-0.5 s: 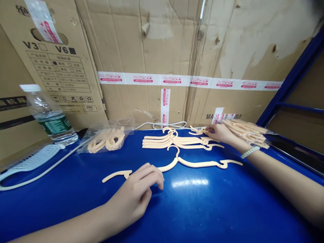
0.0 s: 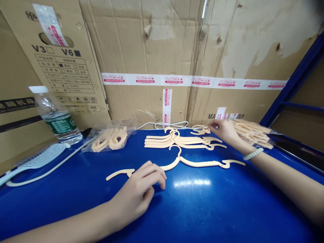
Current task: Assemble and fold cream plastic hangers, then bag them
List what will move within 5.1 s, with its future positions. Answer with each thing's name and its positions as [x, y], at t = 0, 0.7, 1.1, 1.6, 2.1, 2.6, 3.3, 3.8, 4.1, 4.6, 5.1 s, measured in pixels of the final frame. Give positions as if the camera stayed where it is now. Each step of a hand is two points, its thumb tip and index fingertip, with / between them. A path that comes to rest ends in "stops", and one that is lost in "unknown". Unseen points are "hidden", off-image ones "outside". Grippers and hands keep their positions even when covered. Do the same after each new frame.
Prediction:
cream plastic hanger body: [175, 142] [175, 142] [175, 142] [175, 141] [183, 132] [190, 137] [183, 142] [174, 139] [176, 129] [176, 151] [182, 159]
cream hanger end piece: [201, 128] [161, 161] [154, 162] [137, 150] [131, 140] [133, 144] [128, 147] [122, 145] [121, 147] [123, 187] [128, 179]
left hand: [148, 183]/[163, 191] [159, 179]/[163, 180] [160, 166]/[159, 173] [150, 153]/[149, 160] [145, 146]/[142, 147] [146, 149]/[142, 151] [141, 156]/[134, 156] [137, 155]/[129, 152] [140, 149]/[136, 150] [170, 230]/[179, 224] [174, 228]/[175, 206]
right hand: [211, 127]/[208, 128] [175, 158]/[176, 161] [181, 155]/[179, 156] [192, 147]/[192, 148] [196, 142]/[196, 141] [200, 144]/[200, 143] [197, 146]/[194, 146] [192, 151]/[193, 151] [194, 144]/[194, 143] [199, 161]/[203, 164] [208, 173]/[205, 173]

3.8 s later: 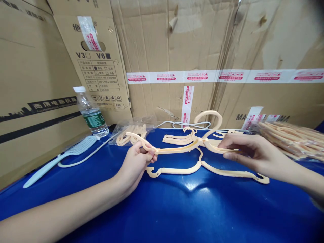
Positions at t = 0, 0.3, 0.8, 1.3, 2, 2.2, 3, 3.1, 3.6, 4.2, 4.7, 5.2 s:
cream plastic hanger body: [201, 141] [203, 129] [202, 154] [206, 164] [202, 162] stops
cream hanger end piece: [143, 142] [142, 144] [148, 185] [153, 177] [150, 170] [152, 167] [157, 160] stops
left hand: [158, 153]/[151, 150] [162, 147]/[157, 148] outside/[206, 240] outside/[200, 217] [190, 223]/[197, 198] [189, 218]/[196, 195] [181, 191]/[192, 199] [182, 192]/[192, 200] [183, 192]/[190, 201] [179, 193]/[186, 202] [174, 183]/[178, 189] [176, 186]/[178, 201]
right hand: [222, 156]/[222, 157] [225, 149]/[223, 147] [231, 170]/[234, 174] [240, 185]/[235, 184] [235, 175]/[221, 166] [231, 171]/[225, 167] [233, 169]/[223, 162] [233, 166]/[224, 160] [234, 141]/[232, 141] [238, 135]/[237, 136] [244, 134]/[239, 133] [241, 137]/[234, 133]

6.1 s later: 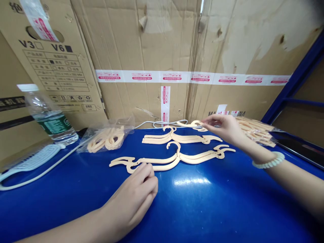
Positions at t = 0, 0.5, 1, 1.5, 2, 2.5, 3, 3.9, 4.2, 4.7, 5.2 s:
cream plastic hanger body: [172, 137] [172, 137] [172, 137] [172, 137] [176, 123] [199, 138] [199, 143] [198, 150] [197, 155] [187, 150] [181, 137]
cream hanger end piece: [192, 124] [164, 153] [153, 168] [150, 166] [140, 154] [127, 155] [128, 156] [129, 157] [128, 157] [124, 156] [122, 155]
left hand: [152, 187]/[150, 200] [156, 179]/[161, 181] [161, 171]/[160, 179] [157, 168]/[157, 175] [147, 157]/[147, 162] [143, 153]/[142, 157] [146, 157]/[142, 163] [145, 164]/[139, 167] [148, 164]/[142, 165] [145, 159]/[134, 163] [143, 156]/[136, 158]
right hand: [201, 124]/[201, 124] [179, 155]/[178, 153] [183, 147]/[180, 147] [193, 140]/[191, 140] [197, 133]/[199, 130] [210, 146]/[210, 145] [211, 145]/[209, 145] [213, 153]/[210, 148] [208, 150]/[207, 151] [206, 155]/[202, 152] [205, 155]/[204, 153]

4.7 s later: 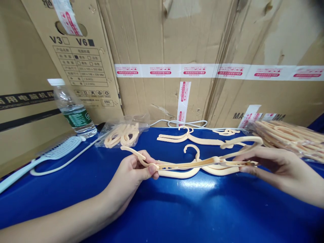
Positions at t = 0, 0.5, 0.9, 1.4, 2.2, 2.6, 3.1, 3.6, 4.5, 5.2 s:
cream plastic hanger body: [218, 161] [210, 143] [207, 137] [200, 169] [202, 168] stops
cream hanger end piece: [140, 157] [138, 156] [137, 152] [129, 198] [143, 168] [143, 170] [142, 171] [141, 176] stops
left hand: [164, 165]/[152, 167] [162, 161]/[153, 162] [160, 154]/[157, 155] outside/[202, 238] outside/[196, 211] [185, 226]/[192, 229] [175, 218]/[170, 217] [177, 236]/[172, 234] outside outside
right hand: [239, 168]/[232, 164] [241, 170]/[235, 165] [239, 168]/[234, 164] [239, 183]/[239, 184] [242, 177]/[245, 181] [241, 170]/[243, 175] [233, 178]/[232, 181] [222, 198]/[221, 200] outside outside

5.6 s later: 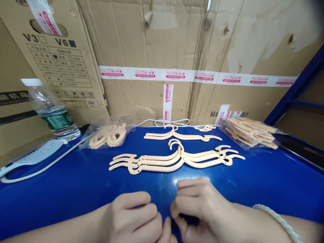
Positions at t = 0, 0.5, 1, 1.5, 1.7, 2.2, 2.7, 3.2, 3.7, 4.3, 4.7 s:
cream plastic hanger body: [173, 134] [173, 134] [173, 134] [173, 134] [173, 134] [172, 133] [183, 128] [203, 143] [203, 145] [202, 150] [190, 154]
cream hanger end piece: [204, 128] [204, 128] [201, 125] [143, 172] [142, 162] [141, 157] [124, 147] [128, 140] [135, 142] [137, 143] [132, 146]
left hand: [169, 230]/[169, 224] [163, 206]/[176, 202] [162, 198]/[173, 197] [166, 176]/[166, 178] [160, 166]/[158, 174] [160, 164]/[154, 170] [147, 155]/[147, 155] [145, 148]/[142, 153] [145, 152]/[144, 154] [148, 154]/[146, 158] [148, 154]/[140, 158]
right hand: [177, 216]/[181, 232] [213, 126]/[209, 126] [208, 125]/[203, 127] [164, 174]/[160, 172] [174, 144]/[170, 145] [188, 137]/[185, 138] [195, 135]/[193, 132] [208, 149]/[203, 146] [210, 150]/[204, 146] [214, 149]/[205, 147] [209, 156]/[201, 154]

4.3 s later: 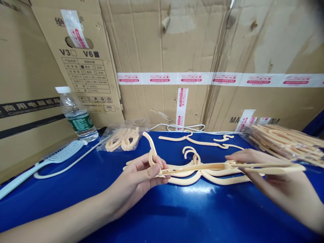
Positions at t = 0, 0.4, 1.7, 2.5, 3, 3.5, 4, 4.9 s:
cream plastic hanger body: [229, 166] [212, 168] [198, 175] [201, 170] stops
cream hanger end piece: [152, 151] [146, 154] [139, 188] [145, 170] [145, 174] stops
left hand: [164, 165]/[162, 170] [164, 165]/[155, 168] outside/[212, 241] [183, 240]/[194, 204] [179, 225]/[199, 219] [182, 232]/[191, 220] [182, 234]/[189, 218] [180, 224]/[190, 221]
right hand: [244, 165]/[231, 161] [237, 173]/[225, 170] [228, 190]/[228, 194] [231, 177]/[229, 183] [230, 175]/[225, 176] [228, 171]/[226, 173] stops

